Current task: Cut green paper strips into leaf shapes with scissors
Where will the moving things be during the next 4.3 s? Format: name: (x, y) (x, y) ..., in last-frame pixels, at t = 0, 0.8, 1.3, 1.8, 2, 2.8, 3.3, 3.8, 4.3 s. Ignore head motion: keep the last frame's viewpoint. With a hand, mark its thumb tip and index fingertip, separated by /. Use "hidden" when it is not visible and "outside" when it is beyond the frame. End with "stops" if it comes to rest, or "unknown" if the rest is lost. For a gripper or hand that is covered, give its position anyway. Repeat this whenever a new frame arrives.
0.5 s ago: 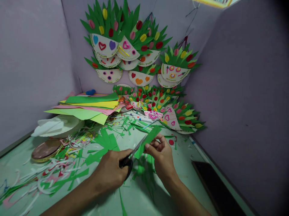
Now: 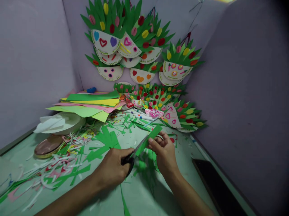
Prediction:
green paper strip: (148, 140) (145, 143) (145, 143) (144, 146) (143, 146) (142, 149) (142, 147) (142, 149) (142, 151)
left hand: (132, 164)/(136, 167) (130, 164)/(137, 162) (130, 164)/(136, 165) (129, 165)/(136, 166) (130, 165)/(136, 164) (128, 163)/(137, 163) (131, 164)/(140, 162) (134, 164)/(138, 166) (130, 163)/(138, 161)

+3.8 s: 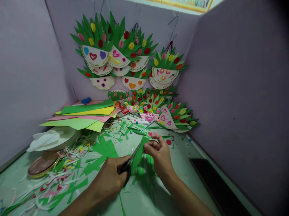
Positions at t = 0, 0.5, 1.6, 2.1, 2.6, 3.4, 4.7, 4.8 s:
green paper strip: (138, 155) (138, 158) (135, 161) (131, 187) (137, 150) (155, 137) (149, 141) (150, 140)
left hand: (131, 172)/(135, 174) (127, 172)/(135, 168) (134, 174)/(140, 168) unknown
right hand: (144, 143)/(152, 138) (143, 146)/(151, 139) (141, 148)/(148, 142) (130, 170)/(133, 154) (142, 147)/(148, 138) (147, 142)/(154, 137) (142, 146)/(148, 139) (142, 146)/(148, 139)

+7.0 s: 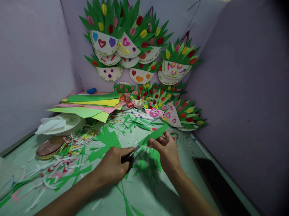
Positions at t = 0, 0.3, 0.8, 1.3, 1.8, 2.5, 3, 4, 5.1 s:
green paper strip: (153, 136) (151, 138) (151, 138) (149, 138) (147, 140) (147, 142) (144, 143) (142, 147) (140, 151)
left hand: (131, 161)/(136, 163) (130, 160)/(133, 162) (130, 161)/(132, 165) (131, 161)/(135, 163) (131, 161)/(138, 159) (132, 161)/(136, 163) (132, 162)/(137, 163) (131, 163)/(138, 162) (130, 163)/(140, 158)
right hand: (149, 139)/(155, 131) (147, 140)/(154, 132) (148, 141)/(155, 131) (146, 142)/(153, 133) (146, 145)/(152, 133) (150, 139)/(158, 131) (148, 141)/(156, 132) stops

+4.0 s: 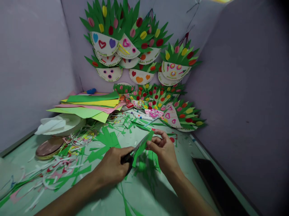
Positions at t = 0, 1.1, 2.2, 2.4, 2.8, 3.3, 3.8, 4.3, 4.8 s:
black-handled scissors: (131, 154) (131, 154) (131, 154) (131, 154) (133, 160) (128, 148) (134, 153) stops
green paper strip: (142, 147) (140, 151) (138, 154) (138, 154) (139, 157) (145, 153) (140, 154) stops
left hand: (130, 163)/(137, 162) (129, 163)/(139, 159) (131, 163)/(138, 162) (131, 163)/(137, 163) (137, 170)/(141, 166) (134, 157)/(133, 148) (131, 165)/(136, 161) (131, 164)/(137, 162) (129, 164)/(139, 154)

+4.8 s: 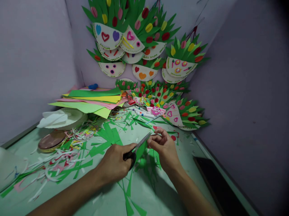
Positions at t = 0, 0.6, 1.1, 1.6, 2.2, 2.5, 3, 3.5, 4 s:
black-handled scissors: (134, 151) (134, 154) (138, 168) (137, 167) (132, 144) (135, 147) (136, 151) stops
green paper strip: (141, 151) (160, 149) hidden hidden hidden hidden hidden hidden hidden
green paper strip: hidden hidden (107, 143) (101, 136) (156, 131) (161, 132) (158, 132) stops
left hand: (131, 159)/(141, 150) (131, 164)/(136, 164) (129, 183)/(132, 182) (128, 180)/(127, 180) (140, 152)/(136, 145) (136, 159)/(138, 151) (133, 161)/(138, 160) (133, 161)/(138, 160) (133, 160)/(137, 162)
right hand: (147, 140)/(155, 133) (161, 136)/(166, 130) (114, 143)/(113, 138) (114, 138)/(110, 136) (152, 135)/(156, 136) (154, 137)/(158, 134) stops

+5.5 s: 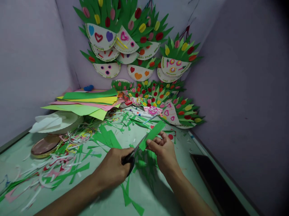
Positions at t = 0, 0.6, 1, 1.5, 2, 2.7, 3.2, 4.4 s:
green paper strip: (152, 136) (149, 139) (148, 140) (146, 141) (145, 142) (144, 144) (143, 146) (141, 151)

